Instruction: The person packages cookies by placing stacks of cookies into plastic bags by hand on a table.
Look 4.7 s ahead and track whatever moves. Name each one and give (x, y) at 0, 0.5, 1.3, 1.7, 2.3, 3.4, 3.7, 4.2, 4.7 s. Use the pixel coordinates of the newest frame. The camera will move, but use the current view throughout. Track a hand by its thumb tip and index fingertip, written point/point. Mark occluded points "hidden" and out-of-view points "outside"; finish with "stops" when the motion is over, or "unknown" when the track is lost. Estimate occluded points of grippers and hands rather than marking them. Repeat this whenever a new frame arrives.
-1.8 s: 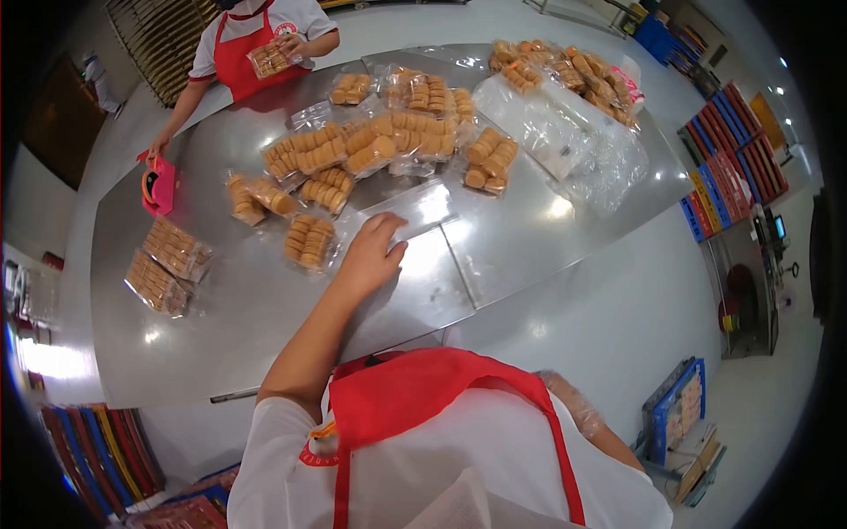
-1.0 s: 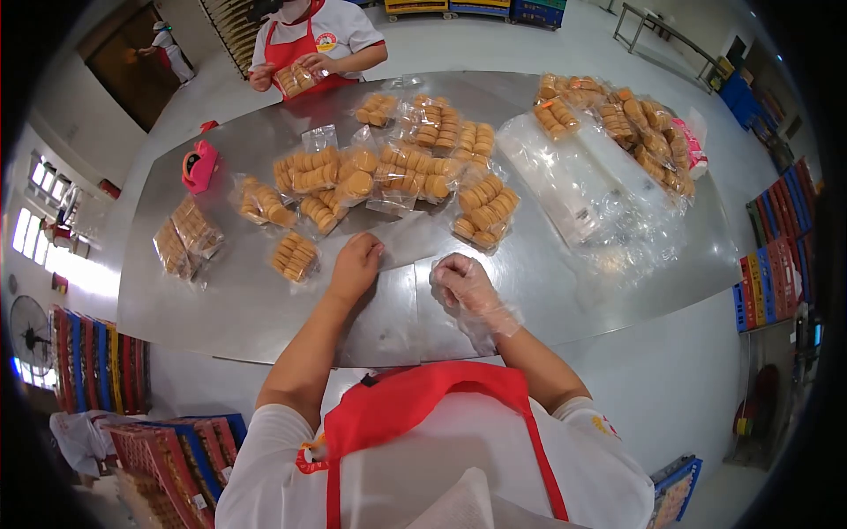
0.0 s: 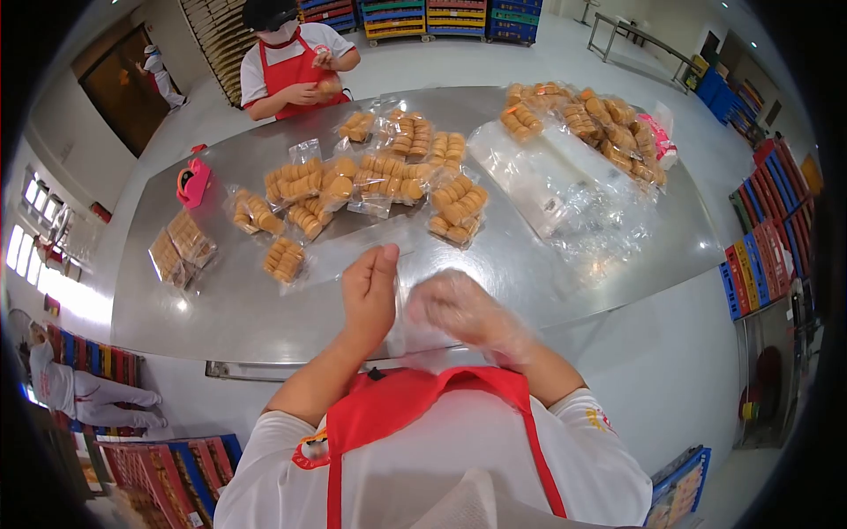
long clear plastic bag: (413, 315) (421, 320) (428, 340) (405, 312) (448, 310) (392, 281) (407, 287) (419, 288) (378, 274)
wrapped pack of round cookies: (455, 194) (455, 194) (455, 194) (455, 194) (455, 194) (328, 257) (333, 262) (316, 266) (316, 266)
left hand: (393, 247)/(396, 276) (400, 280)/(407, 301) (420, 345)/(420, 342) (397, 304)/(405, 311) (429, 302)/(470, 258) (358, 250)/(360, 261) (379, 273)/(385, 273) (364, 272)/(369, 264) (342, 268)/(344, 258)
right hand: (407, 300)/(408, 304) (428, 295)/(431, 294) (427, 321)/(415, 295) (442, 298)/(451, 297) (430, 295)/(411, 270) (409, 331)/(389, 266) (415, 326)/(405, 263) (404, 322)/(394, 281) (423, 331)/(410, 282)

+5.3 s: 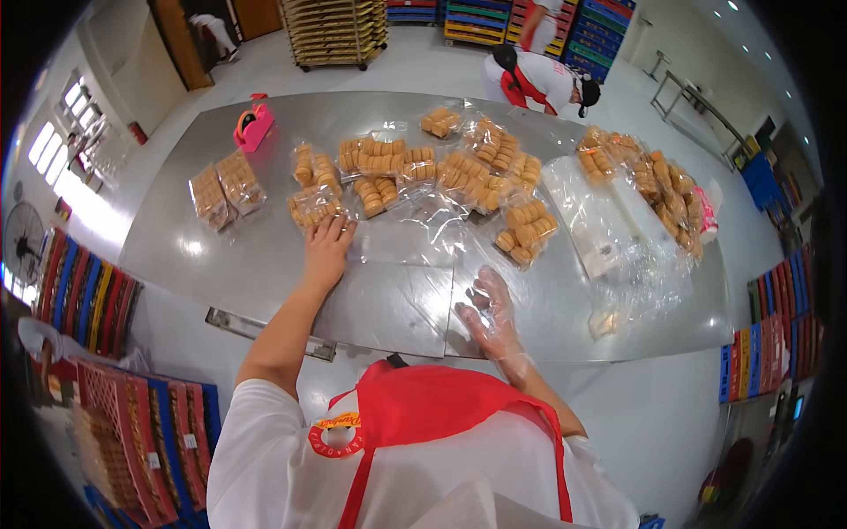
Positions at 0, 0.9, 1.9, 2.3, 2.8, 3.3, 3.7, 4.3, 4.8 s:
wrapped pack of round cookies: (376, 193) (376, 193) (374, 194) (348, 194) (364, 289) (394, 320) stops
wrapped pack of round cookies: (320, 209) (303, 216) stops
wrapped pack of round cookies: (304, 206) (285, 192) stops
left hand: (342, 241)/(350, 222) (368, 176)/(356, 171) (349, 194)/(340, 184) (345, 179)/(346, 159) (351, 258)/(371, 234) (388, 290)/(391, 276) (381, 287)/(380, 286) (385, 281)/(384, 282) (387, 284)/(386, 282)
right hand: (465, 311)/(481, 273) (448, 291)/(452, 288) (432, 283)/(436, 257) (432, 280)/(441, 256) (415, 273)/(420, 246) (411, 288)/(405, 288) (411, 289)/(404, 298) (410, 286)/(408, 294) (414, 284)/(413, 293)

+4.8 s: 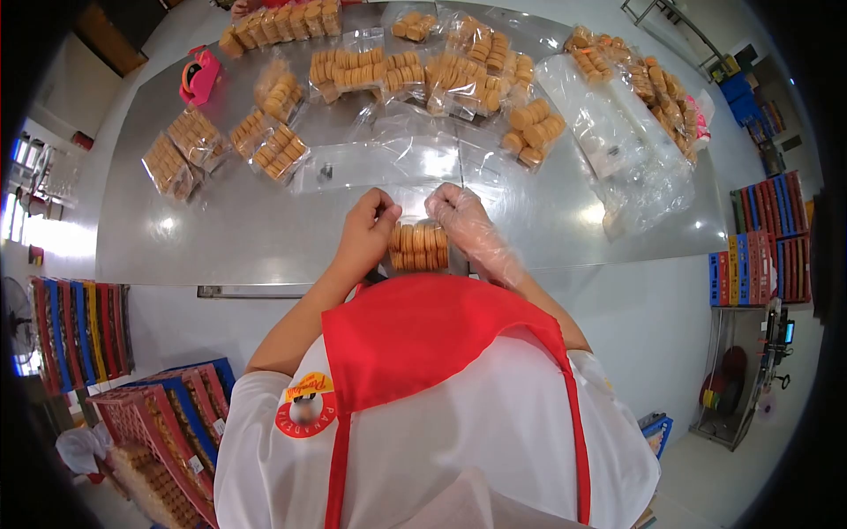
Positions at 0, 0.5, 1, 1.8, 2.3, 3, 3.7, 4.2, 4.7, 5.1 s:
long clear plastic bag: (423, 145) (423, 145) (423, 145) (423, 145) (423, 145) (423, 145) (438, 141) (415, 141) (424, 137) (462, 89)
wrapped pack of round cookies: (418, 246) (415, 253) (414, 251) (416, 256) (418, 258) (479, 233) (552, 219) (512, 182) (470, 158) (473, 85)
left hand: (399, 209)/(395, 206) (402, 221)/(406, 226) (403, 225)/(403, 227) (394, 254)/(407, 237) (396, 251)/(405, 240) (482, 203)/(479, 196) (494, 171)/(495, 162) (464, 174)/(496, 122) (498, 236)/(537, 191) (457, 183)/(416, 111)
right hand: (430, 203)/(430, 212) (425, 217)/(423, 225) (425, 215)/(423, 224) (436, 241)/(419, 236) (437, 241)/(423, 238) (472, 247)/(495, 191) (569, 230)/(569, 191) (502, 207)/(517, 150) (508, 161)/(483, 145) (453, 101)/(483, 58)

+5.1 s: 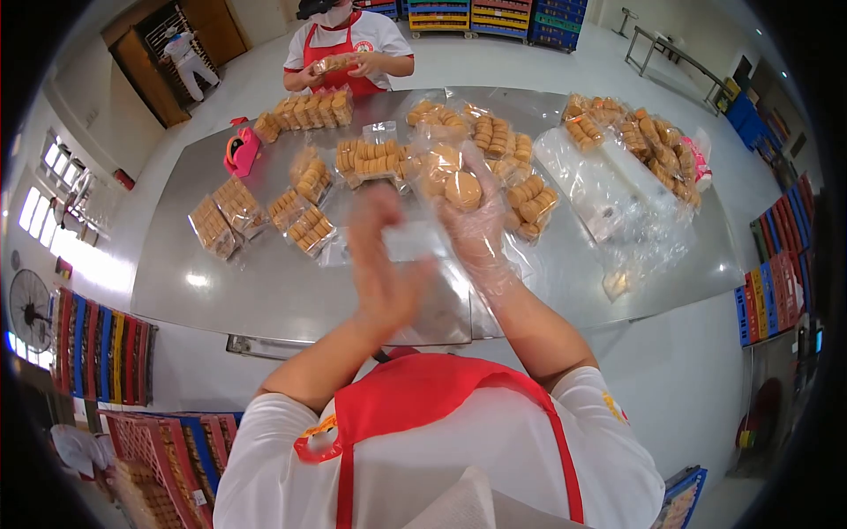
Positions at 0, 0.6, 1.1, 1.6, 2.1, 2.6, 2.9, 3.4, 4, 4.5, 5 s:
long clear plastic bag: (447, 179) (404, 238) (400, 252) (410, 252) stops
wrapped pack of round cookies: (453, 176) (382, 228) (388, 235) stops
wrapped pack of round cookies: (525, 221) (525, 221) (525, 221) (525, 221) (525, 221) (525, 221) (522, 228) (479, 284) (421, 332) (426, 338) (429, 338)
wrapped pack of round cookies: (532, 198) (532, 198) (532, 198) (532, 198) (539, 205) (586, 239) stops
left hand: (427, 255)/(394, 204) (369, 239)/(396, 226) (418, 294)/(422, 297) (416, 293)/(421, 297) (418, 296)/(421, 299) (417, 296)/(422, 298) (418, 300)/(422, 302) (437, 298)/(441, 275) (403, 294)/(403, 294) (397, 303)/(398, 298) (404, 306)/(398, 302)
right hand: (431, 192)/(457, 153) (377, 243)/(363, 215) (379, 249)/(364, 230) (487, 295)/(485, 276) (529, 214)/(549, 189) (536, 234)/(553, 208) (511, 242)/(527, 204) (501, 271)/(474, 254) (440, 296)/(437, 292) stops

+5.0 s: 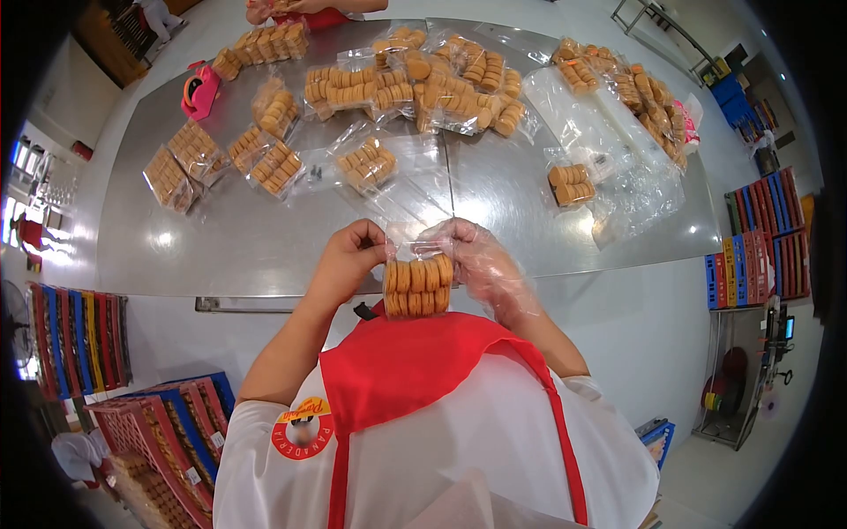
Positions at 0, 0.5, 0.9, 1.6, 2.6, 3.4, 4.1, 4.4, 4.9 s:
long clear plastic bag: (390, 189) (390, 189) (390, 189) (390, 189) (396, 188) (473, 196) (433, 228) (422, 225) (416, 216)
wrapped pack of round cookies: (367, 164) (367, 164) (367, 164) (367, 164) (367, 164) (386, 186) (403, 206) (395, 205) (385, 189)
wrapped pack of round cookies: (418, 286) (418, 287) (415, 289) (417, 298) (494, 259) (496, 220) (434, 229) (419, 226) (400, 204)
left hand: (391, 251)/(383, 246) (393, 257)/(388, 252) (393, 261)/(404, 253) (394, 279)/(405, 274) (458, 238)/(459, 224) (457, 205)/(478, 169) (492, 294)/(502, 262) (484, 298)/(490, 271) (479, 301)/(490, 268)
right hand: (438, 239)/(434, 238) (433, 238)/(428, 243) (432, 251)/(425, 252) (435, 280)/(422, 268) (513, 259)/(497, 233) (491, 236)/(513, 180) (459, 224)/(457, 213) (449, 229)/(452, 220) (414, 209)/(415, 214)

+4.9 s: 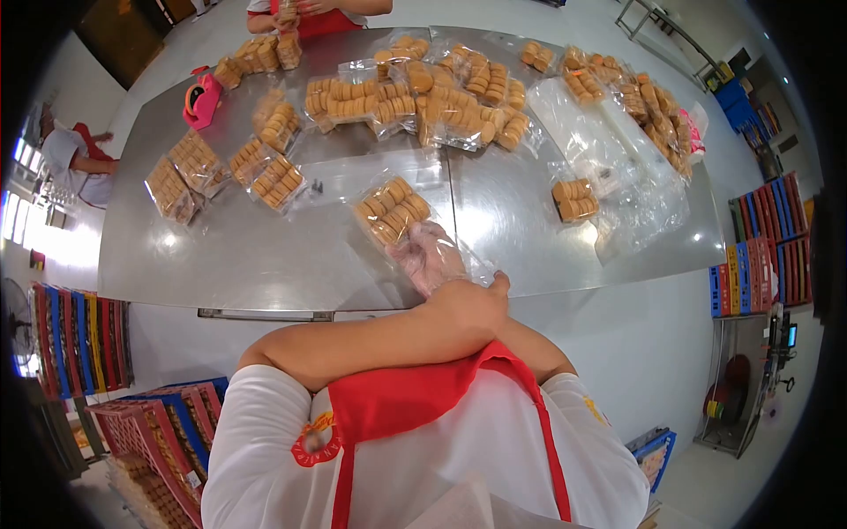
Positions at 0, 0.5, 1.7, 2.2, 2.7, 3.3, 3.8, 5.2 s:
long clear plastic bag: (417, 235) (400, 230) (401, 220) (403, 221) (416, 224) (407, 223) (416, 231) (388, 230)
wrapped pack of round cookies: (386, 205) (376, 199) (383, 184) (387, 183) (388, 187) (380, 193) (396, 207) (378, 196)
wrapped pack of round cookies: (401, 221) (389, 215) (388, 201) (393, 198) (395, 204) (388, 208) (408, 220) (403, 245)
left hand: (479, 323)/(490, 290) (464, 309)/(479, 285) (380, 227)/(356, 197) (368, 220)/(355, 190) (366, 171)/(371, 173) (355, 186)/(357, 187) (353, 180)/(354, 183) (392, 271)/(390, 259)
right hand: (415, 229)/(416, 233) (396, 231)/(395, 243) (381, 233)/(379, 196) (395, 232)/(394, 205) (413, 206)/(408, 213) (410, 206)/(403, 209) (438, 232)/(433, 227) (462, 267)/(467, 215)

